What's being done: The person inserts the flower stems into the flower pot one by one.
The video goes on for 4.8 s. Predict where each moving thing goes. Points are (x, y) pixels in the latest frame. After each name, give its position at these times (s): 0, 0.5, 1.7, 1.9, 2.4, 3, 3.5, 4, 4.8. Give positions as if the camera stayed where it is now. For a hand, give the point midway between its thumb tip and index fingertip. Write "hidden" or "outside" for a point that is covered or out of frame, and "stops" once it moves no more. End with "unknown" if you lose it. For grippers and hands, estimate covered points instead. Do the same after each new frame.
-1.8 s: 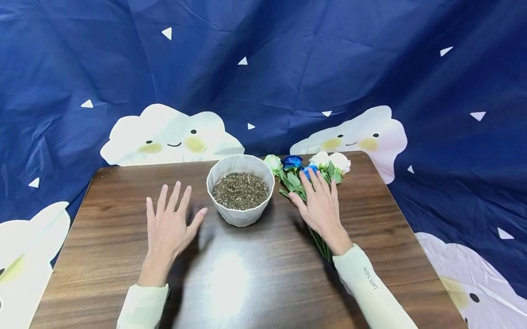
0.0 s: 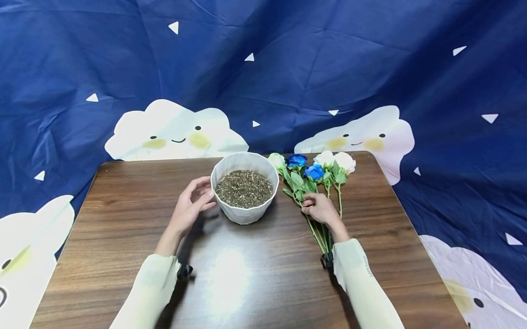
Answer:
pale green-white rose: (295, 190) (296, 189) (298, 167) (300, 164) (307, 150) (309, 138) (309, 130) (302, 119) (284, 114)
right hand: (309, 203) (307, 201) (302, 184) (303, 180) (308, 169) (309, 155) (307, 144) (296, 142) (286, 134)

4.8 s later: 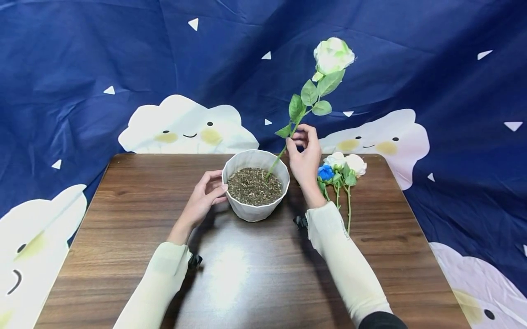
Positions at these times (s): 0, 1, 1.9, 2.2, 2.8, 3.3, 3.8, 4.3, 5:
pale green-white rose: (303, 112) (281, 116) (268, 120) (269, 122) (270, 126) (267, 131) (269, 126) (263, 122) (263, 122)
right hand: (299, 133) (281, 138) (274, 143) (272, 145) (273, 149) (270, 154) (270, 154) (281, 150) (315, 154)

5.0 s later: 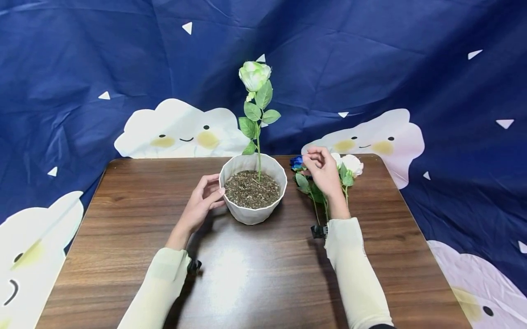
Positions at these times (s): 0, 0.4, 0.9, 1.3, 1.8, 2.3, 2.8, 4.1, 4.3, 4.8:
dark blue rose with thin brownish stem: (307, 185) (307, 185) (307, 185) (307, 185) (307, 184) (310, 180) (315, 171) (321, 150) (328, 143) (332, 126)
right hand: (311, 155) (320, 168) (320, 185) (317, 191) (314, 194) (314, 189) (316, 178) (329, 158) (333, 151) (334, 133)

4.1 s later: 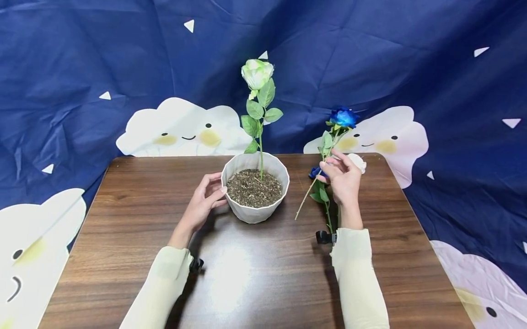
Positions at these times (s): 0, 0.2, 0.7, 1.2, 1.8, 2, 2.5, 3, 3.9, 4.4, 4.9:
dark blue rose with thin brownish stem: (329, 150) (335, 141) (339, 123) (324, 112) (296, 114) (292, 114) (280, 122) (274, 125) (269, 132) (265, 134) (262, 136)
right hand: (332, 157) (336, 151) (337, 132) (319, 126) (298, 127) (293, 129) (285, 137) (281, 140) (277, 147) (273, 148) (271, 149)

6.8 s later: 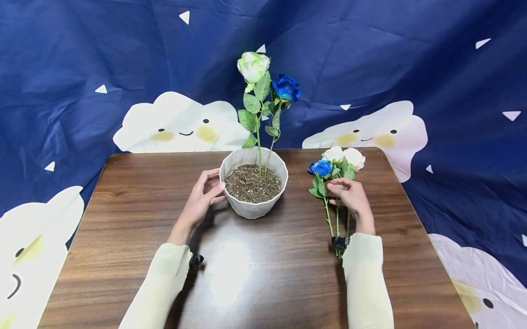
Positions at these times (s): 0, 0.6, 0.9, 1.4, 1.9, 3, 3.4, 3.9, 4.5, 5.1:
lighter blue rose with green stem: (323, 192) (323, 192) (322, 192) (321, 186) (325, 171) (334, 143) (335, 132) (323, 119) (289, 122) (263, 127)
right hand: (334, 185) (328, 199) (329, 199) (328, 188) (331, 172) (340, 144) (339, 133) (328, 121) (296, 123) (272, 132)

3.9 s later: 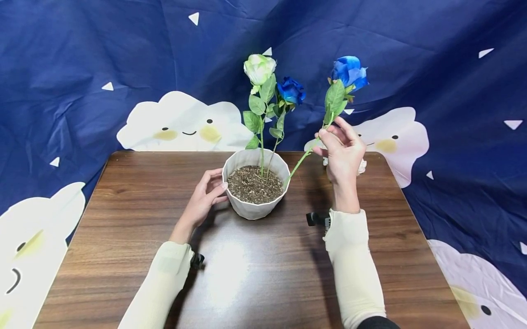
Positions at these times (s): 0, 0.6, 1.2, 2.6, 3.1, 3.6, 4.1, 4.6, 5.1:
lighter blue rose with green stem: (329, 122) (294, 124) (268, 128) (242, 140) (242, 142) (243, 144) (249, 142) (233, 133) (233, 133)
right hand: (332, 125) (300, 126) (276, 134) (252, 146) (252, 150) (253, 152) (260, 151) (290, 150) (324, 153)

